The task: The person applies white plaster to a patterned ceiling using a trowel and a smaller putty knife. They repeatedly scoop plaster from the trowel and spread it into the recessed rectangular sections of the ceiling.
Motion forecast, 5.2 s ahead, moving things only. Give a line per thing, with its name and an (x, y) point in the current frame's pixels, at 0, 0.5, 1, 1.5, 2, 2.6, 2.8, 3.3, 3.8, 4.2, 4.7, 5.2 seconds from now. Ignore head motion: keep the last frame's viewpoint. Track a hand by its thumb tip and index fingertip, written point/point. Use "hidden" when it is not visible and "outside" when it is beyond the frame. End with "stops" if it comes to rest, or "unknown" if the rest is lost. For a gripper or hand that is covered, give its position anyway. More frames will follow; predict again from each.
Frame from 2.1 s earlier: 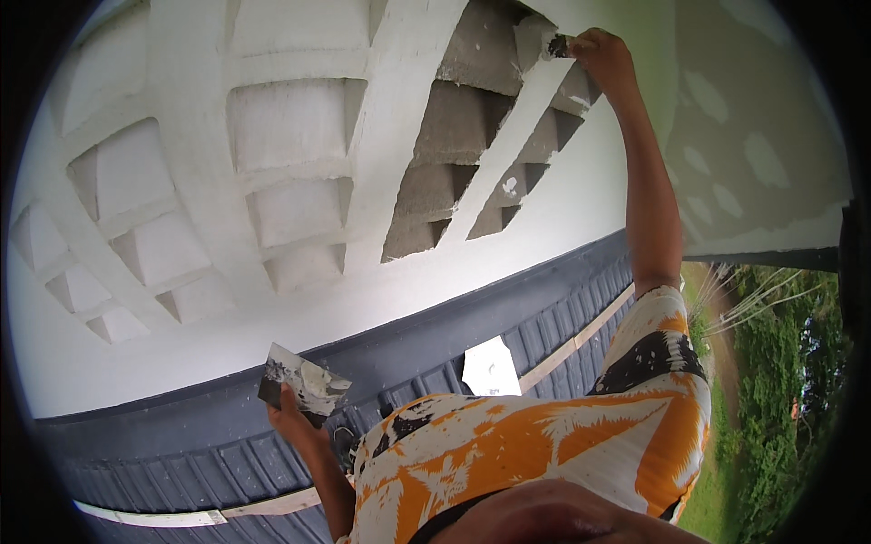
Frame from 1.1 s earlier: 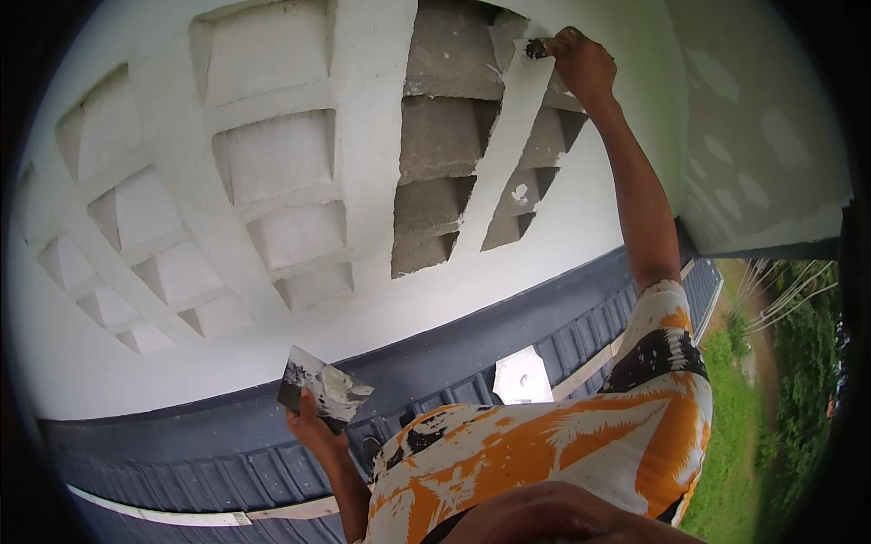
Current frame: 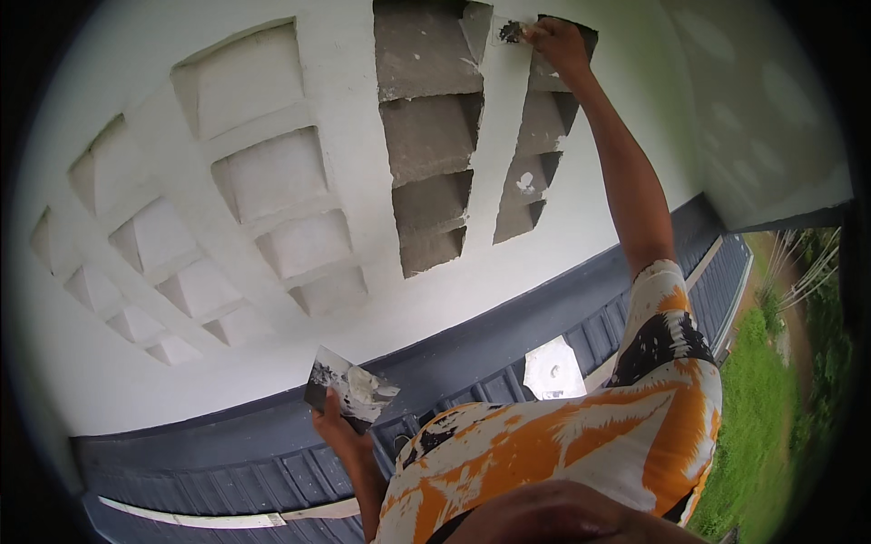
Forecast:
flat rectangular metal trowel: (350, 389) (356, 380) (356, 366) (337, 350) (321, 272) (316, 259) (316, 290) (350, 321) (348, 328) (352, 327) (335, 340) (340, 341)
small putty knife: (517, 33) (510, 86) (515, 88) (504, 95) (423, 224) (409, 261) (443, 106) (466, 22) stops
left hand: (330, 391)/(327, 383) (336, 382)/(332, 372) (336, 367)/(329, 356) (314, 354)/(310, 342) (295, 266)/(297, 252) (292, 251)/(293, 243) (289, 283)/(291, 273) (329, 316)/(327, 306) (326, 324)/(323, 313) (331, 323)/(328, 312) (317, 332)/(314, 323) (320, 336)/(318, 327)
right hand: (527, 32)/(534, 33) (513, 87)/(514, 96) (521, 92)/(519, 99) (515, 106)/(512, 95) (465, 229)/(438, 218) (435, 237)/(414, 236) (464, 124)/(450, 110) (454, 46)/(454, 47) (439, 45)/(440, 47) stops

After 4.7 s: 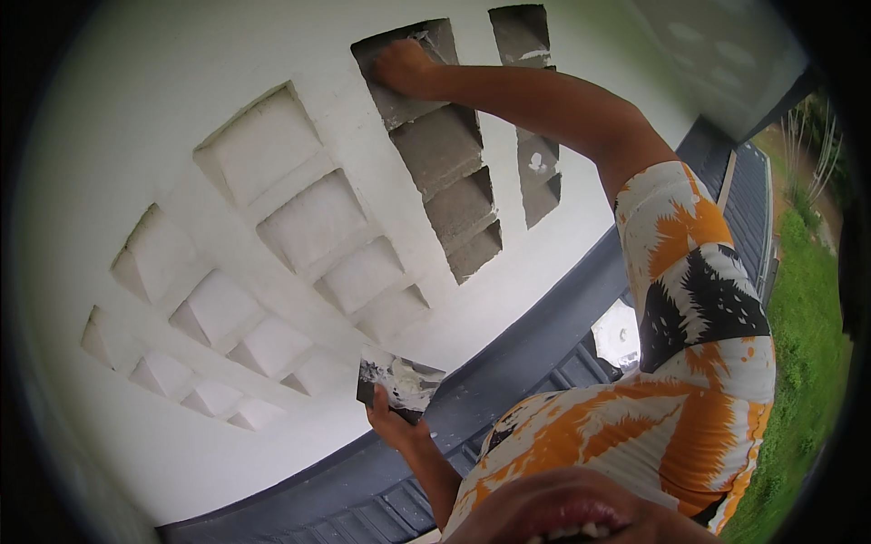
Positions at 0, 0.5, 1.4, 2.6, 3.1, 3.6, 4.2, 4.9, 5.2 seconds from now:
flat rectangular metal trowel: (399, 385) (404, 383) (406, 373) (404, 378) (410, 373) (407, 383) (418, 369) (420, 316) (407, 338)
small putty knife: (419, 41) (414, 40) (406, 39) (397, 42) (397, 30) (415, 51) (406, 47) (453, 288) (428, 90)
left hand: (381, 383)/(377, 373) (384, 385)/(381, 375) (384, 375)/(382, 364) (384, 378)/(379, 368) (389, 374)/(384, 360) (387, 383)/(383, 368) (398, 367)/(394, 353) (394, 314)/(404, 303) (383, 334)/(393, 319)
right hand: (398, 75)/(398, 72) (400, 72)/(401, 71) (385, 73)/(384, 74) (391, 83)/(389, 83) (386, 75)/(384, 72) (413, 97)/(412, 94) (406, 88)/(403, 88) (490, 282)/(467, 277) (448, 121)/(442, 111)

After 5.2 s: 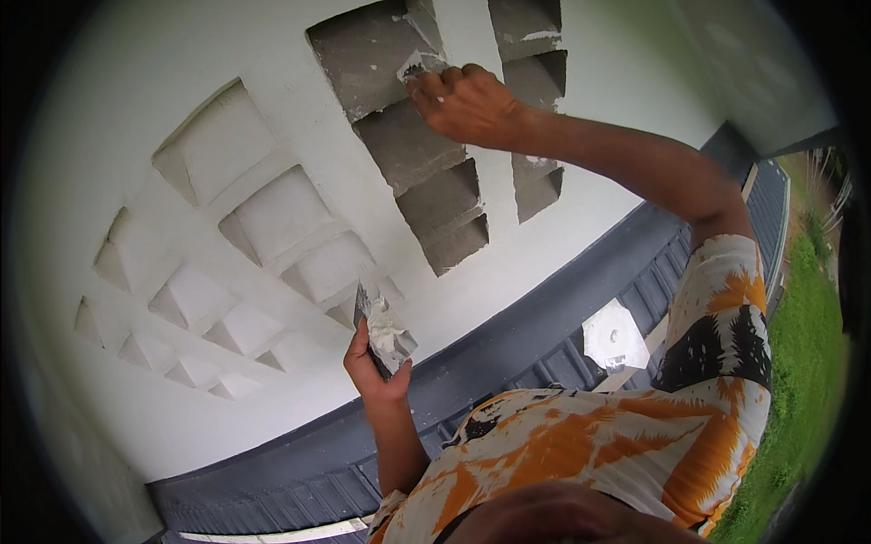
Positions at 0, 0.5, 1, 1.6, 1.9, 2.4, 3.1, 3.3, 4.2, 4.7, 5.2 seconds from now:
flat rectangular metal trowel: (382, 330) (393, 340) (400, 339) (390, 344) (395, 353) (396, 347) (375, 312) (376, 289) (410, 276) (417, 290) (406, 288)
small putty knife: (421, 71) (422, 26) (473, 10) (399, 41) (404, 25) (457, 7) (511, 311) (528, 284) (487, 290) (465, 278) (449, 292)
left hand: (357, 326)/(369, 310) (369, 336)/(380, 320) (375, 335)/(385, 319) (366, 345)/(372, 326) (374, 350)/(379, 333) (373, 345)/(379, 327) (343, 309)/(346, 289) (343, 283)/(346, 265) (385, 265)/(384, 255) (396, 273)/(399, 265) (384, 280)/(387, 279)
right hand: (440, 105)/(434, 94) (442, 57)/(443, 60) (477, 11)/outside (422, 68)/(411, 61) (419, 72)/(414, 70) (473, 22)/(458, 1) (519, 304)/(516, 312) (537, 285)/(534, 290) (526, 286)/(500, 286) (504, 270)/(475, 276) (490, 280)/(462, 285)

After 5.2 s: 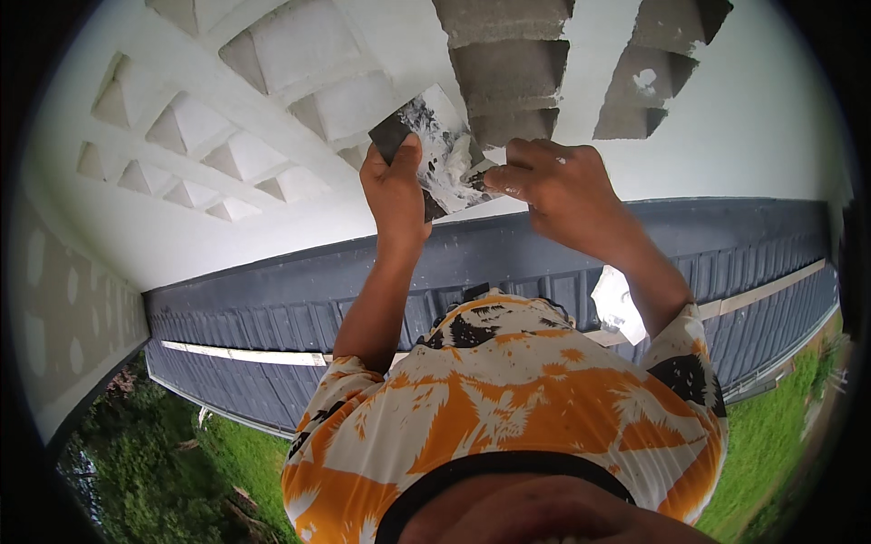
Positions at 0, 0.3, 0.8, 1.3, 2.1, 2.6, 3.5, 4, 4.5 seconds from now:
flat rectangular metal trowel: (433, 154) (415, 163) (435, 175) (396, 169) (342, 195) (336, 250) (352, 239) (394, 168) (348, 170)
small putty knife: (480, 180) (510, 146) (523, 204) (510, 204) outside outside outside (412, 153) (425, 176)
left hand: (409, 137)/(413, 137) (382, 155)/(392, 144) (397, 166)/(402, 151) (373, 159)/(375, 158) (311, 198)/(310, 186) (312, 254)/(312, 244) (328, 241)/(330, 232) (355, 167)/(371, 152) (318, 169)/(322, 162)
right hand: (536, 187)/(498, 178) (523, 177)/(507, 153) (539, 207)/(527, 196) (551, 219)/(513, 201) (542, 16)/outside outside outside (464, 152)/(421, 149) (496, 177)/(445, 178)

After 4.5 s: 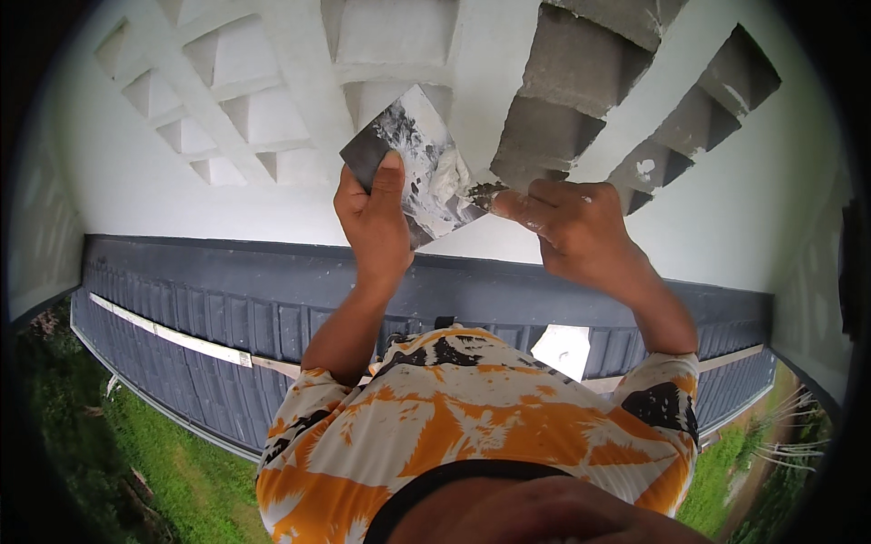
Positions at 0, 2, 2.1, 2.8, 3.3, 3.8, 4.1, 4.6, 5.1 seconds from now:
flat rectangular metal trowel: (415, 166) (370, 209) (377, 207) (371, 206) (368, 208) (384, 206) (381, 201) (436, 179) (431, 184)
small putty knife: (487, 197) outside outside outside outside outside (620, 65) (499, 203) (495, 191)
left hand: (387, 153)/(390, 148) (349, 196)/(351, 181) (354, 193)/(356, 179) (348, 192)/(347, 178) (346, 193)/(344, 182) (361, 192)/(361, 179) (360, 186)/(370, 170) (412, 154)/(418, 145) (408, 156)/(414, 151)
right hand: (545, 217)/(509, 204) outside outside outside outside outside (622, 76)/(612, 84) (545, 229)/(521, 209) (531, 213)/(513, 204)

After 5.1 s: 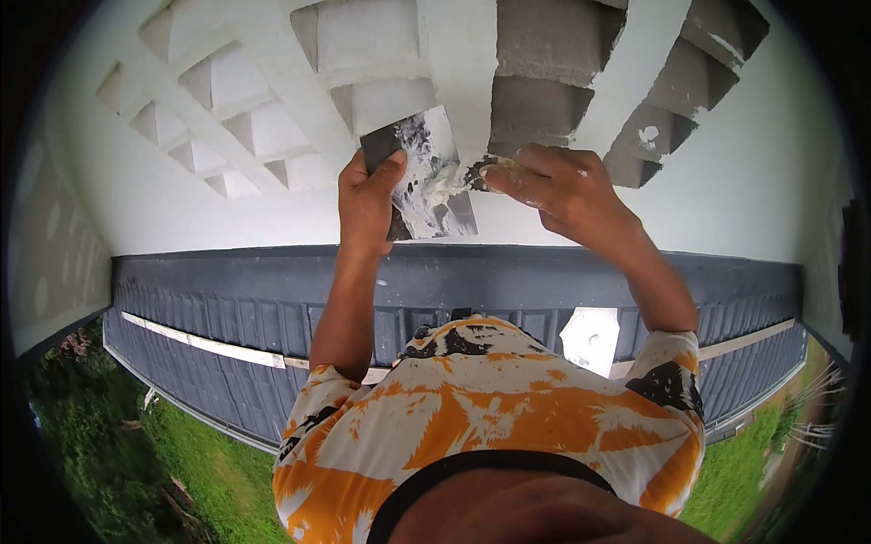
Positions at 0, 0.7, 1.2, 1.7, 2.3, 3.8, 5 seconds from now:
flat rectangular metal trowel: (421, 174) (424, 170) (416, 160) (378, 167) (377, 208) (420, 175) (428, 166)
small putty knife: (482, 174) (497, 171) (510, 200) (563, 87) outside (454, 152) (480, 166)
left hand: (395, 150)/(400, 145) (393, 162)/(406, 146) (389, 149)/(394, 142) (353, 160)/(356, 145) (352, 201)/(355, 187) (392, 154)/(408, 147) (389, 154)/(401, 146)
right hand: (522, 191)/(501, 184) (511, 187)/(495, 163) (552, 205)/(519, 196) (579, 104)/(565, 88) outside (504, 168)/(476, 147) (507, 181)/(490, 162)

